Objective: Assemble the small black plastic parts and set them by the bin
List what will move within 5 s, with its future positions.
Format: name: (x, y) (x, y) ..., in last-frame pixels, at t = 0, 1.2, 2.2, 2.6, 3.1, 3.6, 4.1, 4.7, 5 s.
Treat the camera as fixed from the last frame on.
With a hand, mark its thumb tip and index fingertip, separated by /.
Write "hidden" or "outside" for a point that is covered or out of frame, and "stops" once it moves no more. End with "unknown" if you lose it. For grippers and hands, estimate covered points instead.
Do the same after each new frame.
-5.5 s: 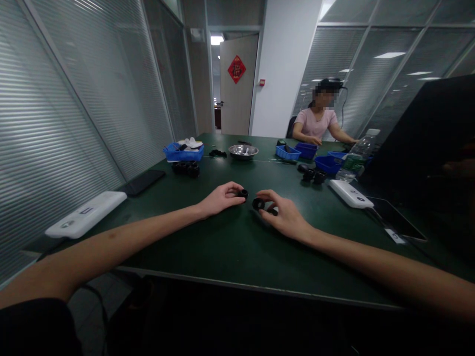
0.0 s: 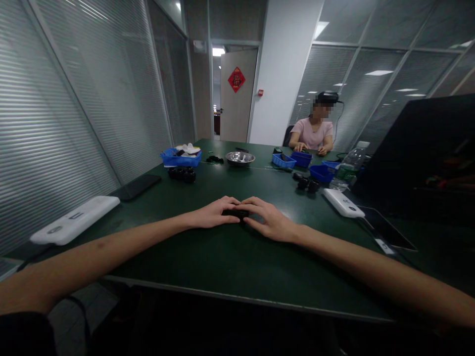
black plastic housing: (231, 213) (204, 178) (236, 211) (241, 224) (246, 220) stops
small black plastic ring: (244, 214) (296, 181) hidden hidden hidden hidden hidden hidden hidden
left hand: (240, 222)/(247, 216) (209, 178)/(215, 174) (238, 220)/(240, 214) (248, 238)/(254, 227) (247, 231)/(249, 217) stops
right hand: (247, 221)/(233, 209) (294, 185)/(294, 171) (251, 217)/(244, 205) (249, 232)/(250, 222) (255, 229)/(253, 216) stops

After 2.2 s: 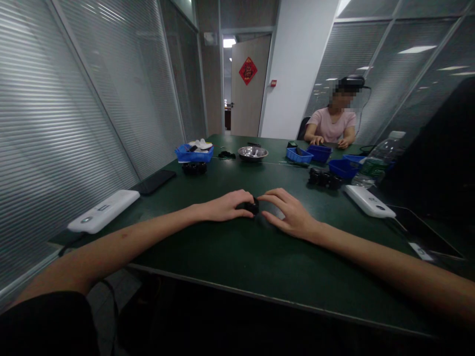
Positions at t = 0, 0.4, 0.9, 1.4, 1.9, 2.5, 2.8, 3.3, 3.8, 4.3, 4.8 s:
black plastic housing: (250, 207) (256, 220) (261, 216) stops
left hand: (252, 216)/(254, 210) (264, 235)/(269, 224) (262, 227)/(264, 214) (264, 226)/(264, 215) (263, 225)/(264, 214) (263, 225)/(263, 214) (263, 226)/(264, 212) (258, 223)/(261, 211) stops
right hand: (265, 214)/(258, 201) (264, 228)/(265, 219) (270, 225)/(268, 212) (269, 220)/(269, 213) (269, 222)/(267, 212) (270, 224)/(266, 211) (270, 223)/(266, 212) (271, 224)/(267, 212) (269, 223)/(265, 214) (269, 221)/(267, 211) (269, 222)/(269, 210)

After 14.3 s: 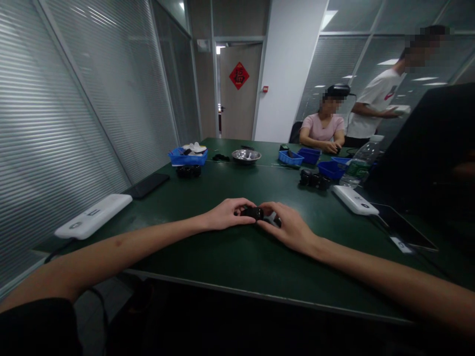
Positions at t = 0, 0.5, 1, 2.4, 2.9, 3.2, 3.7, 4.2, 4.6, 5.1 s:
right hand: (261, 224)/(260, 211) (263, 224)/(257, 211) (262, 225)/(255, 211) (262, 226)/(256, 214) (262, 226)/(256, 215) (264, 226)/(255, 215) (262, 224)/(254, 212) (261, 225)/(252, 213) (260, 219)/(259, 216) (260, 220)/(258, 221)

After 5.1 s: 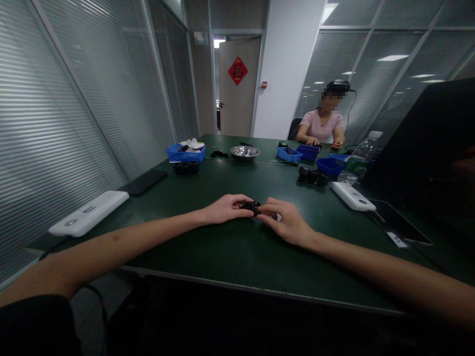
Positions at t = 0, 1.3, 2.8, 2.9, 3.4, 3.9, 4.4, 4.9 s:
right hand: (259, 216)/(256, 217) (256, 218)/(264, 225) (260, 220)/(261, 222) stops

